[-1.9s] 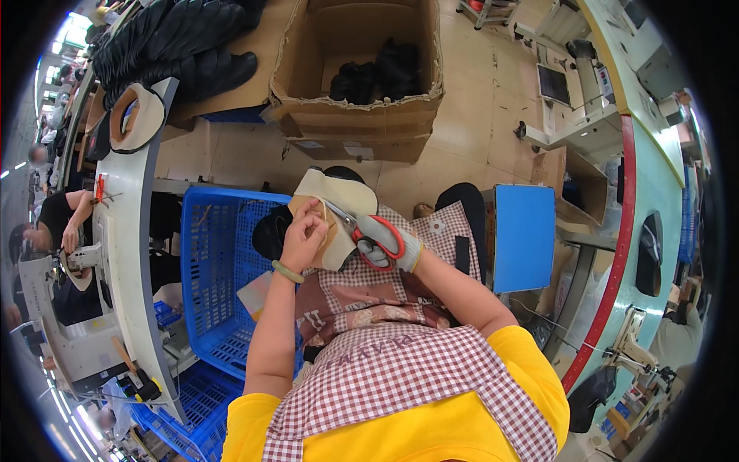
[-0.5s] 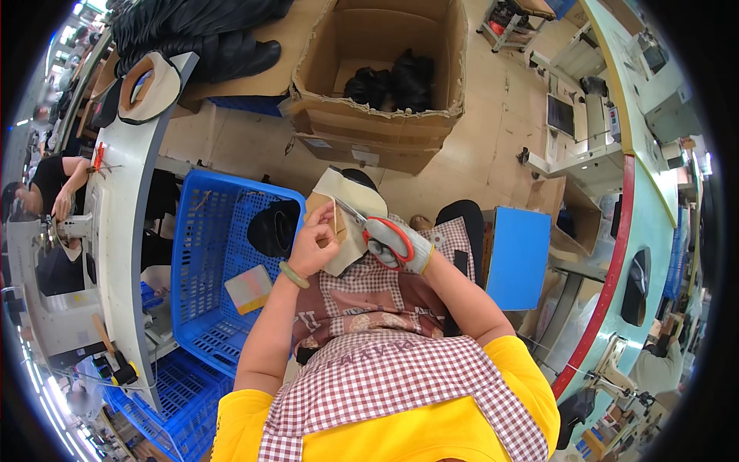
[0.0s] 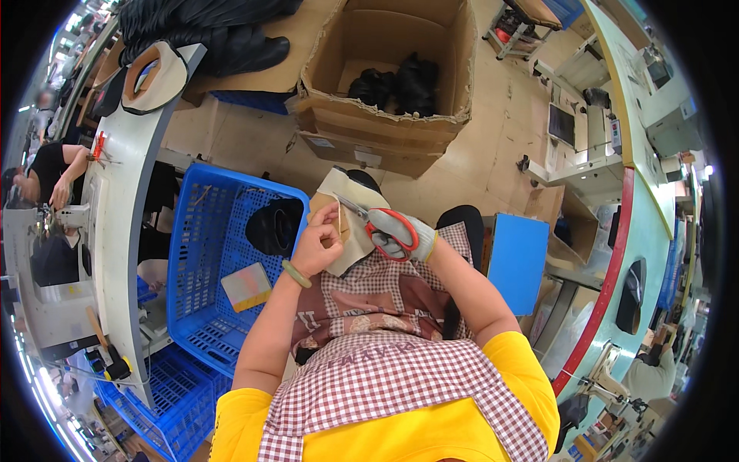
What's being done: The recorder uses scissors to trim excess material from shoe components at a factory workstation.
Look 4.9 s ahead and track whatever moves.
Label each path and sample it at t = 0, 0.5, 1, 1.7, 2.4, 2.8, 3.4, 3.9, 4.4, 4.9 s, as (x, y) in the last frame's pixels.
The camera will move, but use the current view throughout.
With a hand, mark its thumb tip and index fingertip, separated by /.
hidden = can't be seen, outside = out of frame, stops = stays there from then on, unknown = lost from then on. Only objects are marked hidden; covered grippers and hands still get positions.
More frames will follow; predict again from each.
red-handled scissors: (375, 225) (368, 221) (372, 233) (408, 260) (405, 269) (404, 268) (402, 267) (401, 267) (394, 248) (392, 256)
black shoe upper with cream and tan lining: (349, 217) (345, 219) (348, 220) (374, 241) (369, 238) (370, 240) (370, 240) (369, 238) (355, 191) (351, 201)
left hand: (339, 244)/(334, 245) (324, 214)/(323, 219) (336, 196)/(334, 199) (366, 221)/(364, 223) (350, 230)/(349, 232) (349, 233)/(347, 236) (348, 246)/(345, 249) (347, 264)/(343, 264) (355, 254)/(352, 249) (365, 263)/(361, 258)
right hand: (375, 212)/(372, 230) (369, 213)/(368, 230) (376, 231)/(367, 240) (420, 256)/(400, 261) (419, 273)/(392, 251) (417, 271)/(391, 251) (413, 270)/(386, 263) (414, 267)/(382, 262) (415, 245)/(376, 237) (418, 248)/(375, 241)

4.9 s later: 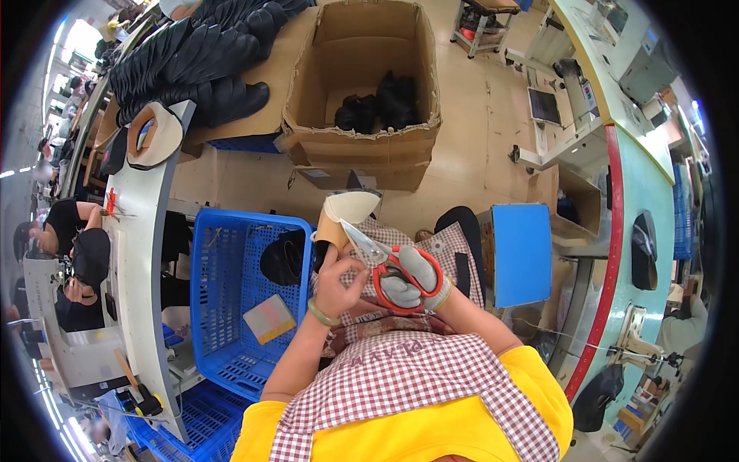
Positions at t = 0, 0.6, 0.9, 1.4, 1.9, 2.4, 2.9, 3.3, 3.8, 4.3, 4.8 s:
red-handled scissors: (386, 261) (387, 279) (390, 286) (387, 282) (366, 302) (436, 227) (404, 233) (412, 223) (429, 229) (455, 225) (406, 279)
black shoe upper with cream and tan lining: (343, 219) (343, 234) (346, 239) (350, 240) (338, 235) (352, 246) (369, 249) (376, 248) (380, 270) (362, 241) (356, 246)
left hand: (366, 274)/(361, 270) (379, 297)/(379, 287) (389, 298)/(389, 281) (395, 296)/(392, 279) (385, 286)/(379, 277) (299, 239)/(305, 240) (335, 238)/(343, 238) (297, 202)/(298, 196) (352, 239)/(385, 237) (351, 226)/(363, 217) (351, 230)/(362, 233)
right hand: (407, 249)/(369, 251) (405, 272)/(371, 271) (406, 279)/(375, 274) (403, 280)/(383, 276) (390, 291)/(369, 297) (411, 242)/(430, 194) (389, 249)/(406, 194) (400, 236)/(413, 191) (412, 248)/(412, 196) (443, 238)/(446, 195) (427, 275)/(394, 256)

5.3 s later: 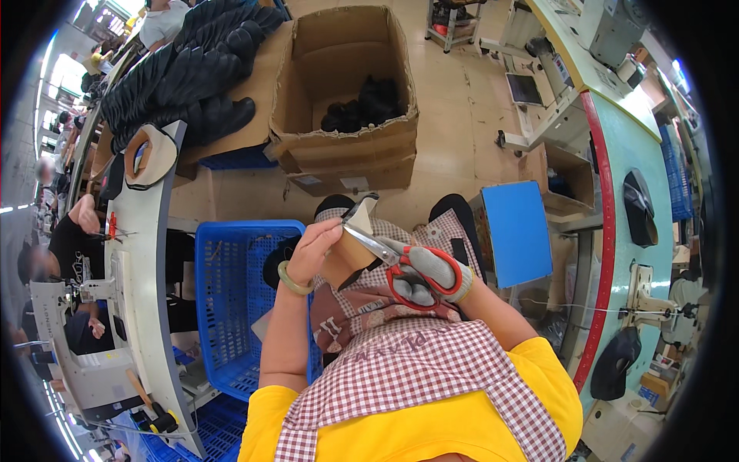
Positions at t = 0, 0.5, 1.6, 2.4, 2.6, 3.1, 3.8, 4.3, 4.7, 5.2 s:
red-handled scissors: (398, 260) (397, 264) (430, 203) (432, 198) (451, 183) (483, 185) (430, 225) (452, 226) (461, 225) (459, 255)
black shoe upper with cream and tan lining: (349, 243) (339, 232) (341, 248) (375, 240) (378, 221) (398, 236) (445, 263) (437, 265) (424, 248) (442, 263)
left hand: (333, 236)/(339, 226) (317, 230)/(334, 217) (313, 231)/(329, 217) (341, 242)/(352, 231) (341, 243)/(341, 233) (347, 220)/(344, 210) (392, 244)/(400, 253) (420, 244)/(429, 245) (427, 233)/(423, 234) (450, 253)/(455, 253)
right hand: (410, 249)/(380, 243) (414, 261)/(377, 248) (413, 215)/(419, 185) (418, 206)/(420, 183) (435, 198)/(444, 170) (478, 192)/(488, 175) (431, 235)/(433, 215) (441, 238)/(457, 207) (461, 238)/(473, 201) (453, 278)/(460, 234)

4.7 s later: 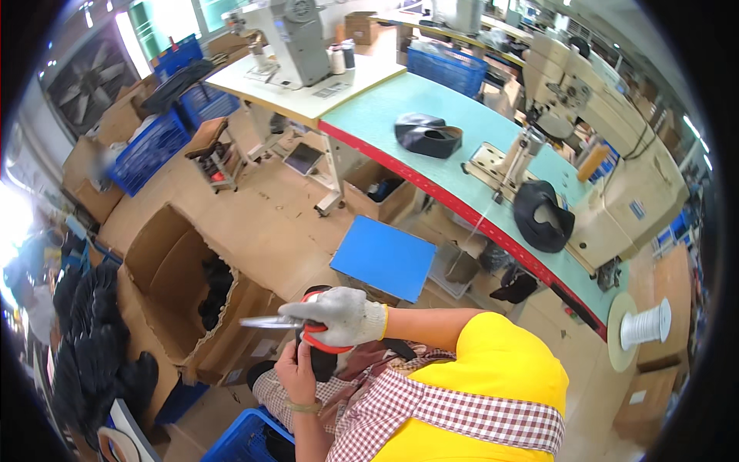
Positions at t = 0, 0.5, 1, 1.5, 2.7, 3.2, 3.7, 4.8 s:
red-handled scissors: (300, 325) (330, 336) (428, 154) (458, 139) (341, 255) (318, 327) (335, 317) (329, 324)
black shoe upper with cream and tan lining: (316, 352) (335, 348) (382, 134) (426, 139) stops
black shoe upper with cream and tan lining: (278, 445) (278, 445) (278, 445) (278, 445) (278, 445) (278, 445) (278, 445) (295, 444)
left hand: (305, 343)/(307, 345) (323, 341)/(327, 337) (259, 389)/(411, 363) (366, 455)/(499, 434) unknown
right hand: (311, 330)/(289, 306) (341, 352)/(319, 324) (427, 151)/(416, 128) (463, 146)/(458, 126) (349, 263)/(338, 251) (326, 330)/(314, 323) (334, 321)/(327, 309) (327, 326)/(327, 317)

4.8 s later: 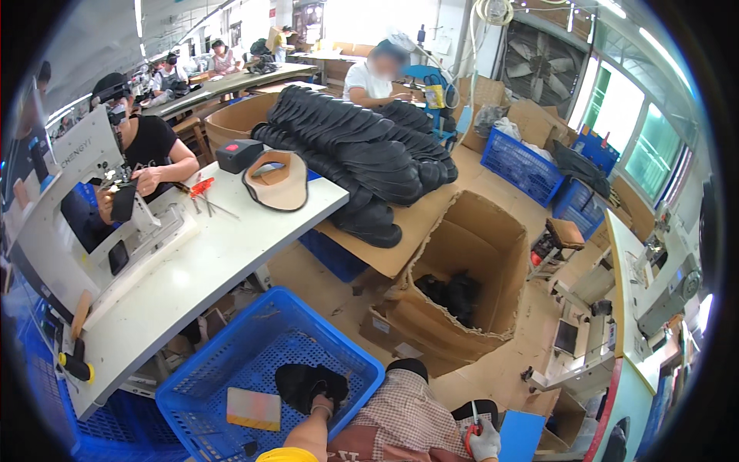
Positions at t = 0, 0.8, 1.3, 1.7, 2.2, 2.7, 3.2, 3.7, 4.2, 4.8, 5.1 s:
red-handled scissors: (473, 429) (493, 366) (503, 382) (458, 395) (497, 386) (484, 394) (492, 387) (469, 419) (442, 440) (437, 431) (437, 432)
black shoe upper with cream and tan lining: (309, 387) (425, 379) (447, 392) (416, 402) (439, 400) (434, 403) (449, 406) (450, 380) (444, 378) stops
left hand: (331, 398)/(326, 393) (358, 371)/(365, 382) (358, 369)/(376, 372) (376, 375)/(385, 373) (370, 371)/(382, 386) (378, 401)/(381, 394) (398, 432)/(400, 430) (405, 395)/(406, 389) (396, 383)/(397, 384) stops
right hand: (473, 428)/(479, 425) (481, 368)/(485, 351) (487, 379)/(493, 358) (439, 400)/(449, 377) (477, 389)/(480, 373) (470, 393)/(474, 382) (483, 383)/(485, 374) (461, 427)/(467, 400) (443, 457)/(434, 421) (452, 437)/(425, 418) (444, 440)/(426, 418)

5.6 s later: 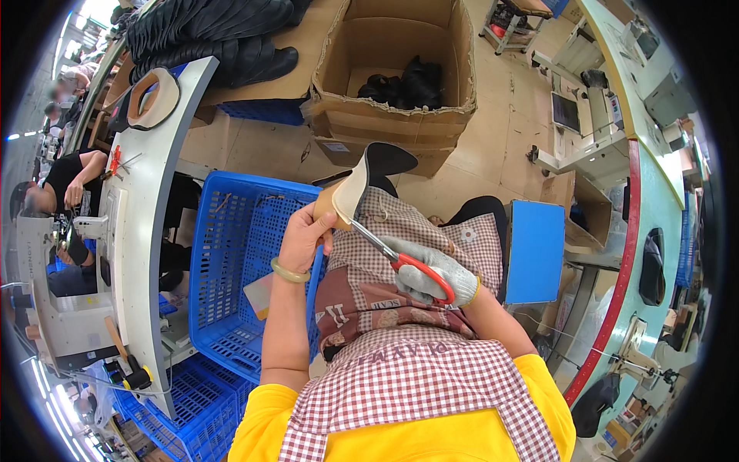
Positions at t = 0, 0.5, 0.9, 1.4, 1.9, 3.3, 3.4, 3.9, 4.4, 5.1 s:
red-handled scissors: (398, 260) (392, 269) (396, 272) (391, 274) (393, 272) (415, 277) (416, 278) (418, 274) (418, 266) (418, 263)
black shoe upper with cream and tan lining: (356, 187) (359, 192) (346, 188) (345, 191) (353, 200) (359, 208) (360, 209) (368, 207) (376, 201) (379, 202)
left hand: (332, 211)/(338, 211) (328, 217)/(322, 217) (320, 221)/(323, 229) (328, 226)/(332, 237) (339, 238)/(342, 244) (379, 260)/(383, 261) (381, 261)/(384, 263) (394, 265)/(397, 268) (399, 264)/(400, 269) (406, 280)/(405, 284)
right hand: (403, 273)/(383, 244) (392, 284)/(381, 252) (398, 288)/(384, 259) (392, 297)/(376, 257) (399, 283)/(378, 255) (429, 276)/(407, 262) (432, 276)/(408, 261) (433, 274)/(409, 259) (432, 267)/(414, 250) (428, 265)/(412, 246)

